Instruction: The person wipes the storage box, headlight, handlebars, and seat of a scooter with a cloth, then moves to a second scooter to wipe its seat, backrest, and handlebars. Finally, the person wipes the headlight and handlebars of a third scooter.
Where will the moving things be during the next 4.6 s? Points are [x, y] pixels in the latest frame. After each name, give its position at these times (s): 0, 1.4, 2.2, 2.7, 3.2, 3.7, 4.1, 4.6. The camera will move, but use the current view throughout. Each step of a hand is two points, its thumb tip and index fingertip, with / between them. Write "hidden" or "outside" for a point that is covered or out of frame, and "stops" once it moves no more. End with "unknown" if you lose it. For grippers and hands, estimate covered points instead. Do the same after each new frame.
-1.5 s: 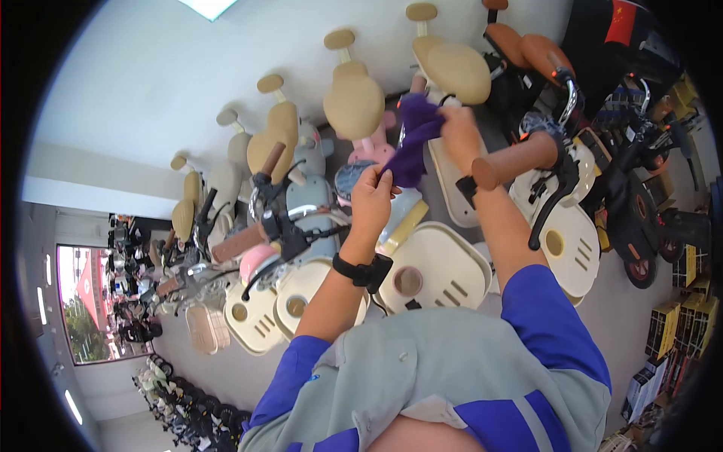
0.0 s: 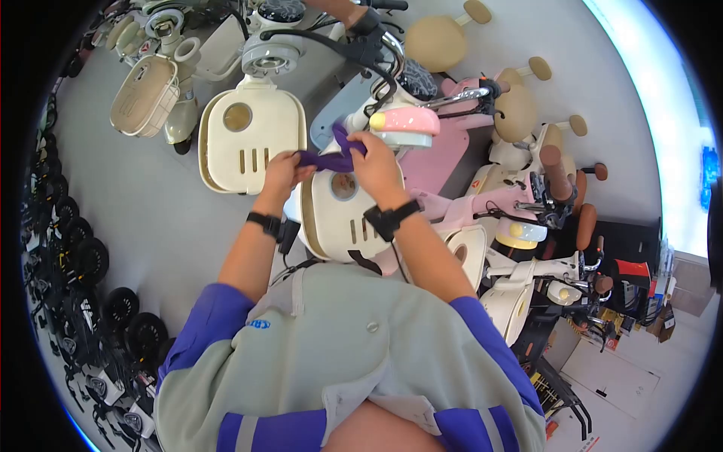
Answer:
purple cloth: [337, 158] [380, 165] [334, 110] [357, 65] [337, 17] [289, 12] [293, 33] [337, 86]
left hand: [298, 155]/[305, 155] [367, 145]/[368, 145] [291, 80]/[300, 81] [293, 44]/[307, 43] [302, 62]/[311, 62] [279, 44]/[288, 44] [252, 65]/[263, 61] [299, 94]/[302, 83]
right hand: [356, 150]/[355, 140] [383, 172]/[380, 166] [371, 125]/[374, 112] [420, 65]/[426, 54] outside outside [300, 17]/outside [346, 108]/[338, 83]

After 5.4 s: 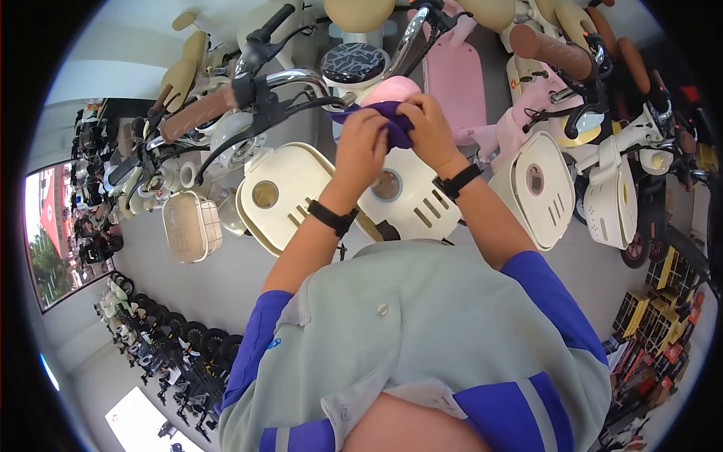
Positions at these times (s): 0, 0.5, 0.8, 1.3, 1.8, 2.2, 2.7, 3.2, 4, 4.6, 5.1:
purple cloth: [386, 119] [421, 23] [422, 78] [431, 84] [393, 164] [403, 164] [373, 198] [414, 234] [365, 227] [253, 189] [283, 177]
left hand: [385, 134]/[386, 122] [392, 64]/[391, 56] [424, 109]/[426, 103] [444, 133]/[450, 128] [373, 199]/[377, 194] [398, 195]/[403, 186] [351, 221]/[355, 215] [383, 258]/[392, 255] [331, 247]/[337, 243] [241, 223]/[247, 222] [272, 217]/[279, 215]
right hand: [411, 126]/[400, 109] [458, 29]/[463, 14] [438, 89]/[433, 74] [427, 89]/[428, 76] [389, 177]/[383, 166] [423, 163]/[414, 155] [387, 215]/[376, 205] [437, 243]/[437, 232] [386, 198]/[390, 188] [260, 176]/[258, 169] [291, 175]/[289, 168]

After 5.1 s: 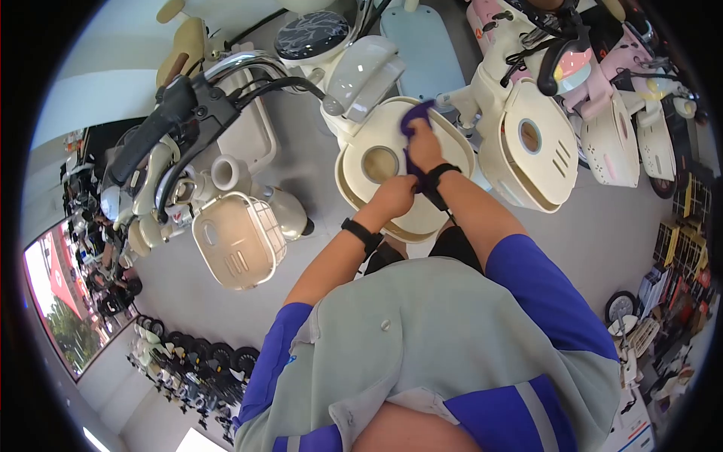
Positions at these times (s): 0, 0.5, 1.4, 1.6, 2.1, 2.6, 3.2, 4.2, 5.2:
purple cloth: [412, 136] [428, 163] [430, 144] [387, 97] [327, 143] [366, 129] [321, 104] [158, 215] [147, 232]
left hand: [412, 189]/[417, 186] [432, 203]/[434, 199] [398, 169]/[399, 160] [338, 156]/[345, 145] [293, 186]/[306, 179] [324, 171]/[333, 167] [283, 183]/[291, 173] [168, 212]/[167, 194] [172, 255]/[180, 242]
right hand: [416, 133]/[410, 124] [444, 152]/[440, 152] [449, 108]/[449, 99] [408, 60]/[414, 48] [353, 109]/[363, 92] [392, 110]/[390, 119] [314, 38]/[326, 31] [157, 254]/[152, 227] [126, 224]/[124, 209]

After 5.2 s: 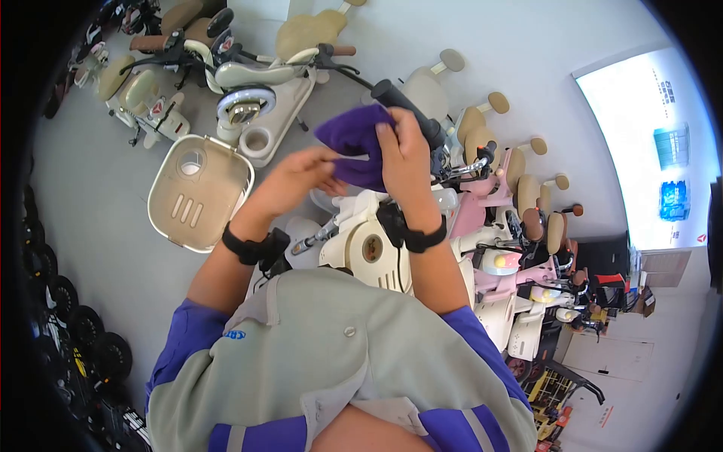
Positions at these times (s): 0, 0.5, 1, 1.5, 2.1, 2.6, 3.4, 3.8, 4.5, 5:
purple cloth: [357, 141] [403, 127] [400, 105] [449, 207] [453, 176] [438, 229] [205, 153] [216, 140] [241, 119] [243, 134]
left hand: [332, 172]/[343, 173] [355, 88]/[366, 88] [315, 76]/[335, 78] [402, 217]/[403, 217] [440, 204]/[442, 206] [411, 257]/[410, 256] [164, 167]/[171, 167] [181, 138]/[189, 139] [205, 149]/[210, 152] [211, 149]/[215, 153]
right hand: [383, 127]/[382, 117] [424, 158]/[423, 149] [444, 131]/[443, 123] [480, 197]/[475, 194] [465, 148]/[466, 148] [451, 225]/[450, 216] [239, 150]/[241, 140] [259, 120]/[262, 114] [233, 126]/[234, 109] [259, 125]/[264, 122]

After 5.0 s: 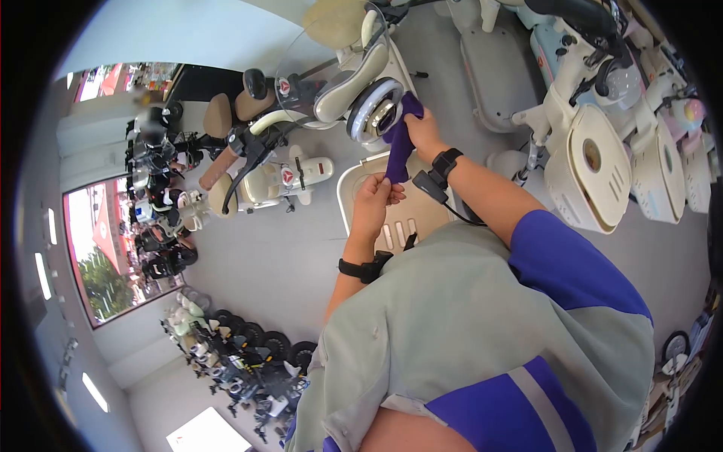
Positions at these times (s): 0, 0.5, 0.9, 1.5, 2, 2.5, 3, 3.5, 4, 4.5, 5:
purple cloth: [400, 138] [389, 128] [383, 133] [398, 166] [419, 143] [372, 134] [374, 166] [358, 104] [360, 89] [306, 90] [377, 82]
left hand: [386, 180]/[393, 179] [371, 168]/[378, 165] [372, 165]/[380, 163] [370, 187]/[377, 187] [395, 175]/[400, 175] [381, 180]/[388, 178] [386, 173]/[392, 170] [341, 146]/[350, 144] [341, 134]/[349, 130] [289, 144]/[295, 140] [343, 109]/[350, 106]
right hand: [403, 116]/[403, 108] [400, 126]/[380, 120] [389, 131]/[374, 125] [414, 145]/[404, 133] [421, 114]/[419, 104] [380, 147]/[354, 141] [380, 151]/[375, 156] [361, 77]/[370, 58] [368, 55]/[370, 40] [307, 72]/[292, 55] [392, 60]/[397, 50]

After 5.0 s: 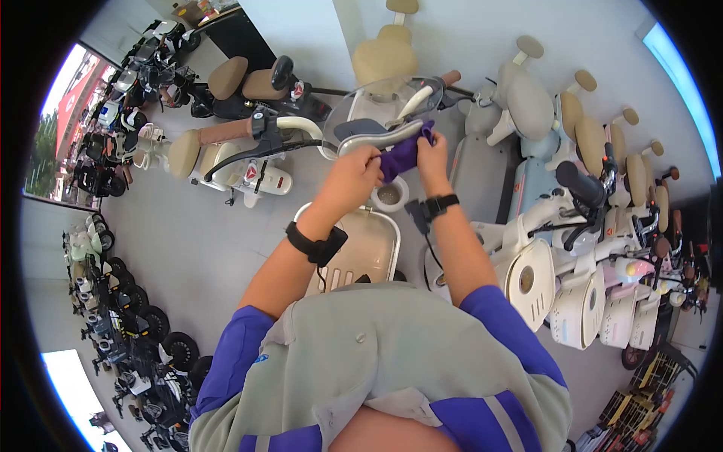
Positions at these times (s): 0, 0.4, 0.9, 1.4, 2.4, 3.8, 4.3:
purple cloth: [403, 153] [408, 94] [359, 101] [343, 103] [383, 153] [221, 178] [357, 242]
left hand: [376, 162]/[380, 162] [383, 133]/[387, 130] [378, 136]/[378, 136] [381, 141]/[382, 136] [304, 173]/[312, 168] [237, 175]/[247, 164] [318, 240]/[323, 240]
right hand: [421, 139]/[428, 132] [399, 63]/[396, 58] [342, 82]/[340, 87] [311, 81]/[316, 92] [457, 126]/[450, 120] [194, 188]/[183, 179] [389, 250]/[397, 243]

